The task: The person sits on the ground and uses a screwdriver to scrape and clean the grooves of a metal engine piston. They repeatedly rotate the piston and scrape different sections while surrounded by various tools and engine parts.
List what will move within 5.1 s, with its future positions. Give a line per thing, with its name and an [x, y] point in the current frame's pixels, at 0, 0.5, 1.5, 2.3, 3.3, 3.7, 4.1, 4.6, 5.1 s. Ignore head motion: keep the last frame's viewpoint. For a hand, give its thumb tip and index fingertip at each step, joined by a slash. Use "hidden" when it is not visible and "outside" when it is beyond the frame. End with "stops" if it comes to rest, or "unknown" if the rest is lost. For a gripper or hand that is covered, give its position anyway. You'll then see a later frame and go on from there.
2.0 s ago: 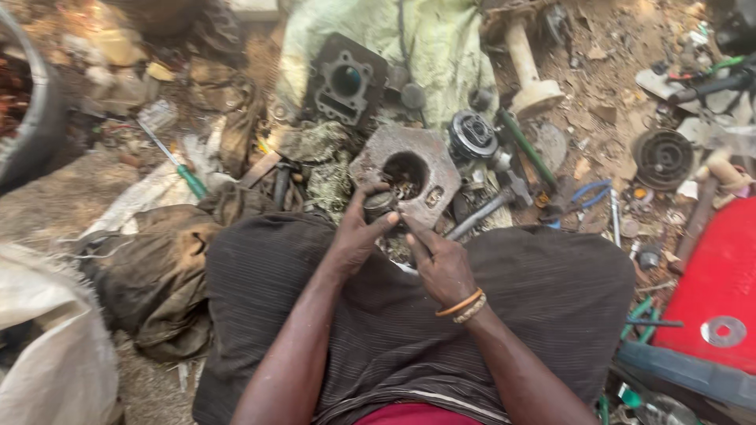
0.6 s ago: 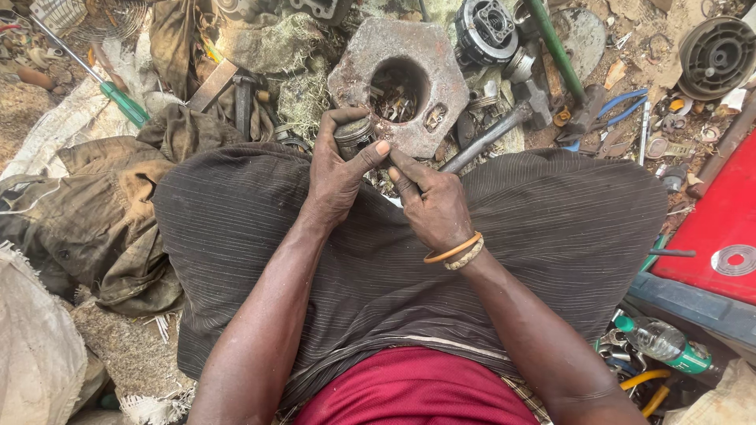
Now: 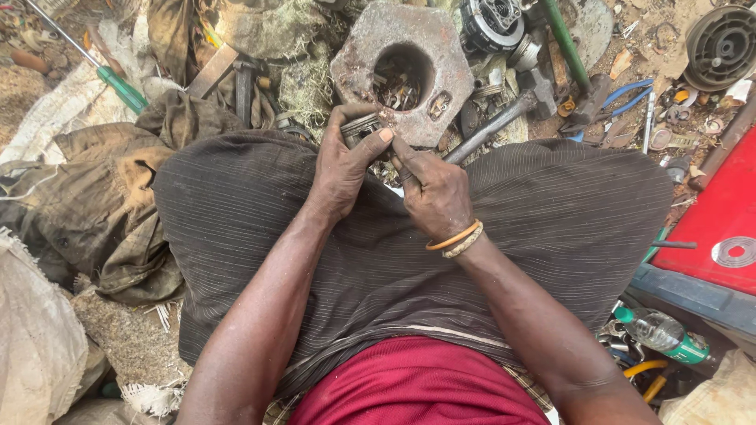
metal engine piston: [361, 131] [361, 132] [371, 123] [371, 127] [349, 118] [365, 122] [384, 127] [403, 122] [399, 115]
blue-handled screwdriver: hidden [394, 143] [403, 154] [402, 135] [451, 163] [237, 230] [450, 173] [444, 160] [437, 161]
left hand: [387, 136]/[371, 110] [386, 142]/[369, 107] [387, 139]/[372, 94] [378, 140]/[381, 98] [325, 102]/[362, 93] [357, 104]/[380, 87] [363, 121]/[378, 85] [394, 134]/[393, 91] [382, 114]/[392, 87]
right hand: [397, 166]/[391, 133] [394, 153]/[394, 124] [401, 158]/[401, 132] [400, 150]/[403, 129] [428, 111]/[428, 114] [182, 262]/[159, 222] [406, 143]/[416, 132] [407, 136]/[406, 121] [415, 126]/[401, 132]

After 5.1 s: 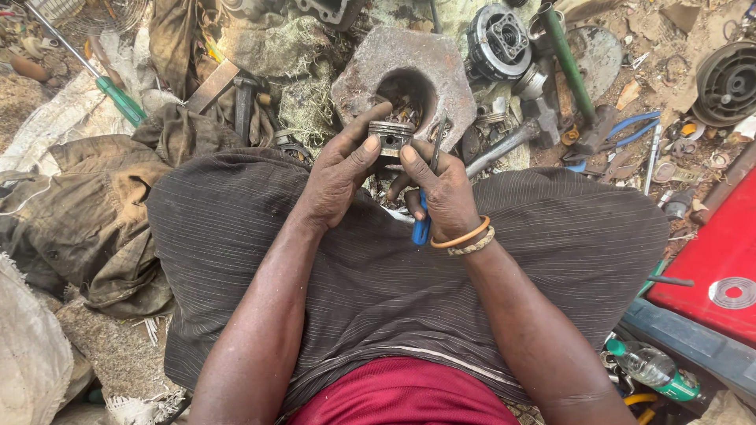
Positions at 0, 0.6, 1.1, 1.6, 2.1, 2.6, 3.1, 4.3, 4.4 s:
metal engine piston: [391, 138] [389, 139] [389, 147] [392, 150] [390, 154] [374, 185] [382, 186] [377, 154] [378, 155]
blue-handled screwdriver: [429, 187] [434, 173] [427, 171] [431, 171] [429, 168] [407, 188] [427, 205] [408, 176] [407, 175]
thin metal piston ring: hidden hidden [384, 135] [388, 137] [389, 136] [368, 133] hidden hidden hidden
left hand: [373, 138]/[386, 107] [378, 139]/[385, 111] [372, 154]/[386, 121] [366, 157]/[386, 120] [372, 127]/[377, 127] [360, 122]/[364, 116] [60, 213]/[19, 204] [405, 175]/[378, 121] [407, 178]/[379, 122]
right hand: [407, 150]/[393, 154] [397, 155]/[400, 142] [372, 171]/[400, 139] [397, 160]/[396, 152] [384, 176]/[398, 142] [376, 202]/[382, 169] [392, 200]/[385, 184] [412, 191]/[412, 171] [411, 192]/[411, 172]

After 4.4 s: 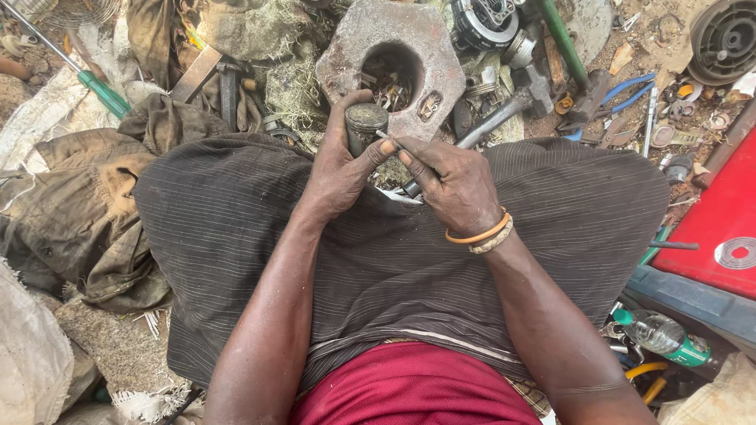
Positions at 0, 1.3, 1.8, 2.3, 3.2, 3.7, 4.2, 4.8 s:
metal engine piston: [366, 126] [355, 135] [348, 136] [353, 138] [352, 151] [357, 138] stops
blue-handled screwdriver: [396, 144] [404, 162] [404, 163] [406, 162] [410, 175] [404, 167] stops
left hand: [396, 147]/[365, 94] [388, 148]/[355, 109] [387, 149]/[357, 115] [390, 159]/[364, 111] [396, 160]/[365, 131] [381, 154]/[360, 107] [384, 160]/[365, 107] [393, 157]/[365, 116]
right hand: [400, 160]/[399, 140] [393, 167]/[390, 151] [390, 164]/[388, 150] [394, 168]/[393, 153] stops

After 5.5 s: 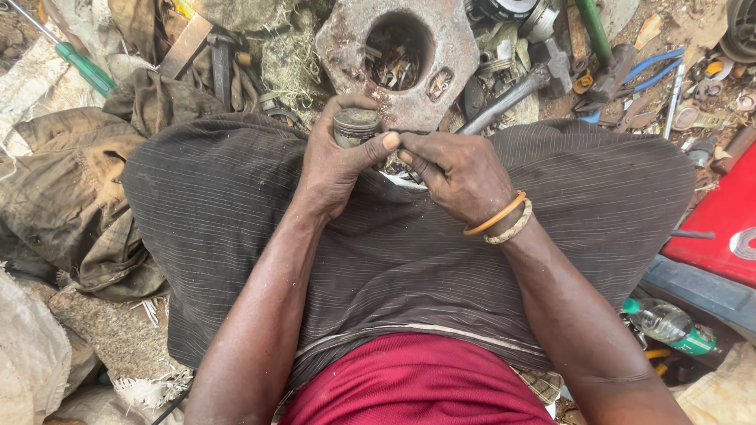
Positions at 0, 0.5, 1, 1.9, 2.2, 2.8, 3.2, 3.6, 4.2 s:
metal engine piston: [357, 128] [371, 138] [371, 126] [376, 129] [383, 140] [332, 125] [335, 90] [341, 101] [347, 113]
blue-handled screwdriver: [415, 153] [417, 161] [414, 150] [408, 147] [420, 156] [475, 168] outside outside [96, 207]
left hand: [392, 138]/[373, 104] [401, 155]/[387, 123] [403, 134]/[375, 99] [398, 133]/[384, 94] [408, 157]/[383, 91] [302, 121]/[333, 91] [296, 82]/[323, 70] [323, 76]/[360, 41] [312, 84]/[336, 77]
right hand: [401, 159]/[400, 141] [402, 163]/[395, 146] [402, 147]/[401, 128] [393, 157]/[399, 117] [405, 145]/[410, 125] [483, 89]/[474, 89] outside outside [208, 145]/[149, 103]

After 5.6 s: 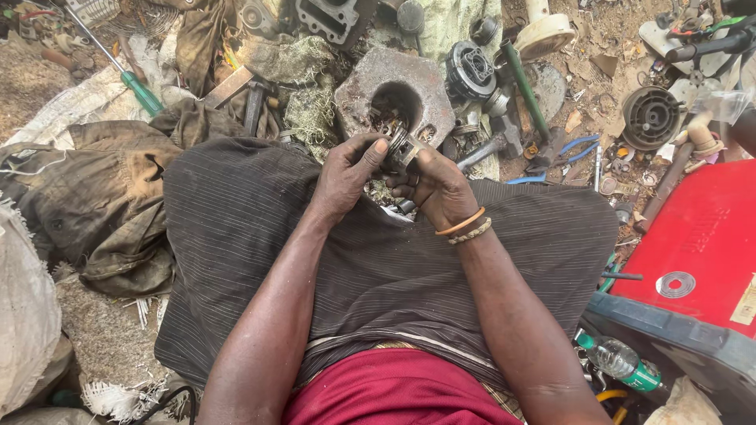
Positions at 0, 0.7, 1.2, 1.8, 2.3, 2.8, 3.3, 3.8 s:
metal engine piston: [403, 150] [404, 164] [406, 174] [503, 111] [487, 56] [453, 36] [393, 99] [417, 82]
left hand: [381, 146]/[389, 141] [396, 152]/[399, 153] [395, 152]/[406, 156] [353, 126]/[354, 114] [319, 129]/[336, 125] [320, 125]/[339, 118] [329, 113]/[353, 103] [316, 111]/[344, 106]
right hand: [429, 150]/[399, 141] [389, 184]/[412, 142] [434, 154]/[399, 166] [476, 142]/[517, 106] [463, 79]/[502, 46] [407, 65]/[449, 29] [417, 79]/[411, 90] [403, 79]/[428, 57]

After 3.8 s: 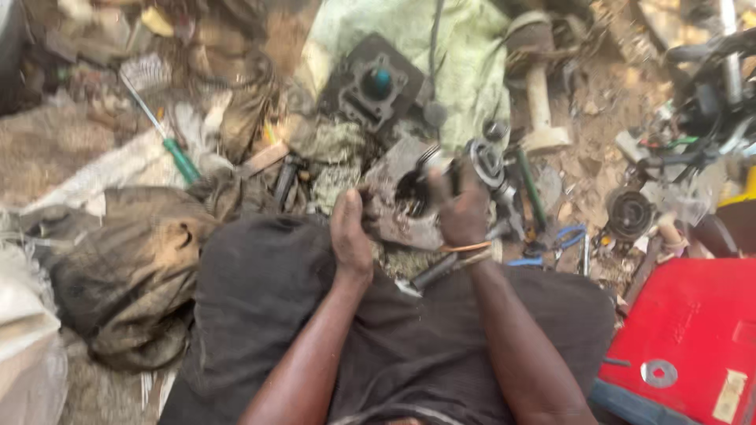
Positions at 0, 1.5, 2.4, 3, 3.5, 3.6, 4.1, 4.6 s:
metal engine piston: [438, 169] [460, 150] [426, 165] [418, 183] [449, 189] [451, 194] [414, 205] hidden
short steel piston pin: hidden hidden hidden [399, 197] [367, 215] [319, 234] outside hidden
left hand: [347, 188]/[370, 183] [294, 178]/[323, 167] [299, 176]/[331, 169] [403, 202]/[390, 189] [367, 221]/[366, 213] [291, 251]/[288, 233] [158, 361]/[155, 332] [317, 348]/[315, 327]
right hand: [428, 167]/[447, 148] [441, 169]/[469, 142] [418, 164]/[442, 141] [438, 179]/[420, 176] [470, 191]/[453, 188] [476, 196]/[456, 196] [448, 204]/[409, 210] [368, 237]/[376, 212]

